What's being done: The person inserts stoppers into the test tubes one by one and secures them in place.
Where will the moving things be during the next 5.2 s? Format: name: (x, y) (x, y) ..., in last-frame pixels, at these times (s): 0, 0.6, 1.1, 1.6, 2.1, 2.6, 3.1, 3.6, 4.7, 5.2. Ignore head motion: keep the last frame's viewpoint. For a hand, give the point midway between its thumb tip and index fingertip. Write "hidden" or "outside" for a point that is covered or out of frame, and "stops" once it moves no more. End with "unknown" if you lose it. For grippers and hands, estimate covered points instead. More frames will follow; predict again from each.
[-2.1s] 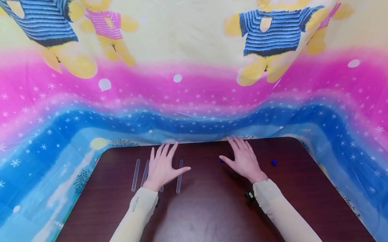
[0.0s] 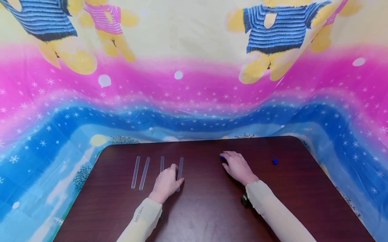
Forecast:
clear test tube: (180, 174) (180, 174) (180, 173) (180, 171) (180, 169) (180, 165) (182, 164) (184, 164) (186, 163) (187, 162)
small blue stopper: (223, 159) (223, 158) (222, 159) (221, 158) (222, 158) (223, 156) (224, 156) (223, 156) (220, 150) (217, 147)
left hand: (182, 174) (181, 176) (180, 176) (179, 175) (179, 175) (180, 169) (182, 168) (184, 168) (187, 167) (188, 167)
right hand: (224, 160) (225, 160) (223, 161) (222, 159) (223, 160) (224, 159) (224, 158) (224, 158) (221, 152) (219, 148)

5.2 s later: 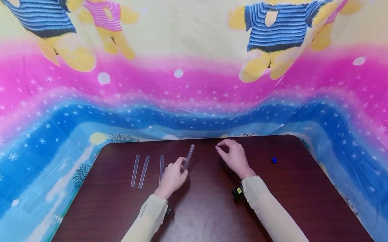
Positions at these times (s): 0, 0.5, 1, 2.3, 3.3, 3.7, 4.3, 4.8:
clear test tube: (187, 161) (189, 161) (192, 161) (196, 161) (197, 161) (197, 160) (198, 159) (199, 158)
small blue stopper: (217, 146) (216, 145) (213, 144) (206, 147) (206, 145) (205, 144) (206, 143) (208, 141)
left hand: (188, 165) (191, 165) (194, 165) (196, 165) (198, 163) (199, 163) (200, 162) (202, 160)
right hand: (219, 147) (217, 145) (215, 144) (209, 146) (205, 147) (204, 146) (205, 144) (208, 144)

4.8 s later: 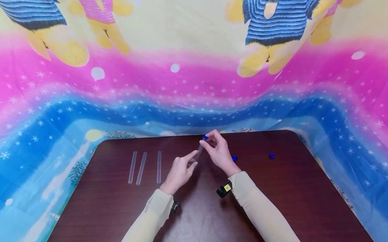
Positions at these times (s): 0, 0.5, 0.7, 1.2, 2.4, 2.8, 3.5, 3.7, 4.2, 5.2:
clear test tube: (197, 155) (197, 154) (197, 154) (198, 155) (198, 156) (198, 156) (194, 154) (193, 154) (191, 154) (187, 155)
small blue stopper: (206, 138) (206, 138) (206, 137) (207, 138) (205, 139) (205, 139) (198, 137) (198, 137) (195, 137) (189, 137)
left hand: (200, 157) (200, 156) (200, 156) (201, 156) (201, 158) (200, 158) (195, 157) (195, 157) (194, 157) (189, 158)
right hand: (205, 140) (206, 140) (206, 139) (206, 140) (204, 140) (204, 140) (212, 135) (213, 135) (220, 134) (232, 134)

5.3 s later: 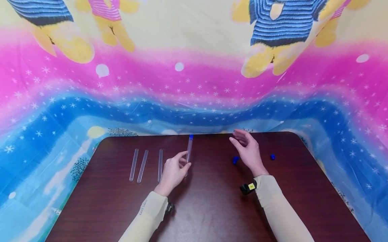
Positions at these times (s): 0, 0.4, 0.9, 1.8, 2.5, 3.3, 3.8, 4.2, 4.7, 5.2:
clear test tube: (189, 155) (188, 157) (186, 161) (185, 166) stops
small blue stopper: (191, 137) (191, 140) (188, 143) (187, 148) (186, 148) (185, 148) (185, 149) (185, 150) stops
left hand: (191, 157) (190, 160) (188, 163) (187, 167) stops
right hand: (235, 134) (240, 135) (244, 136) (253, 138) (259, 140) (270, 142) (275, 144) (279, 146) (282, 148) (280, 150)

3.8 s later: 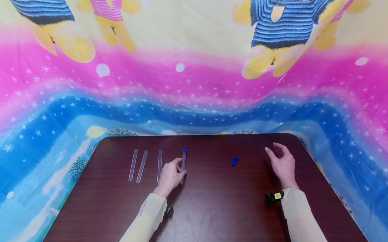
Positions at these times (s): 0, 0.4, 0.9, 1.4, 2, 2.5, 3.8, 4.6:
left hand: (186, 165) (185, 166) (186, 167) (186, 167) (185, 165) (180, 161) (166, 163) (162, 165)
right hand: (274, 145) (278, 147) (281, 149) (279, 151) (277, 153) (276, 153) (275, 156) (274, 157)

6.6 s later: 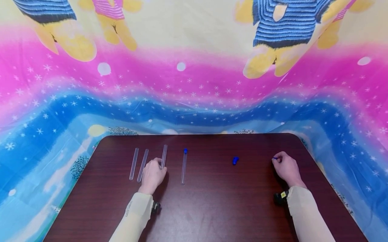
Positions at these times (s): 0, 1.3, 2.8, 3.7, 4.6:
clear test tube: (163, 161) (169, 156) (174, 156) (176, 156) (180, 156)
small blue stopper: (275, 158) (267, 155) (259, 149) (252, 149) (247, 148)
left hand: (165, 164) (170, 158) (175, 160) (177, 159) (181, 159)
right hand: (277, 159) (270, 155) (262, 150) (255, 150) (249, 150)

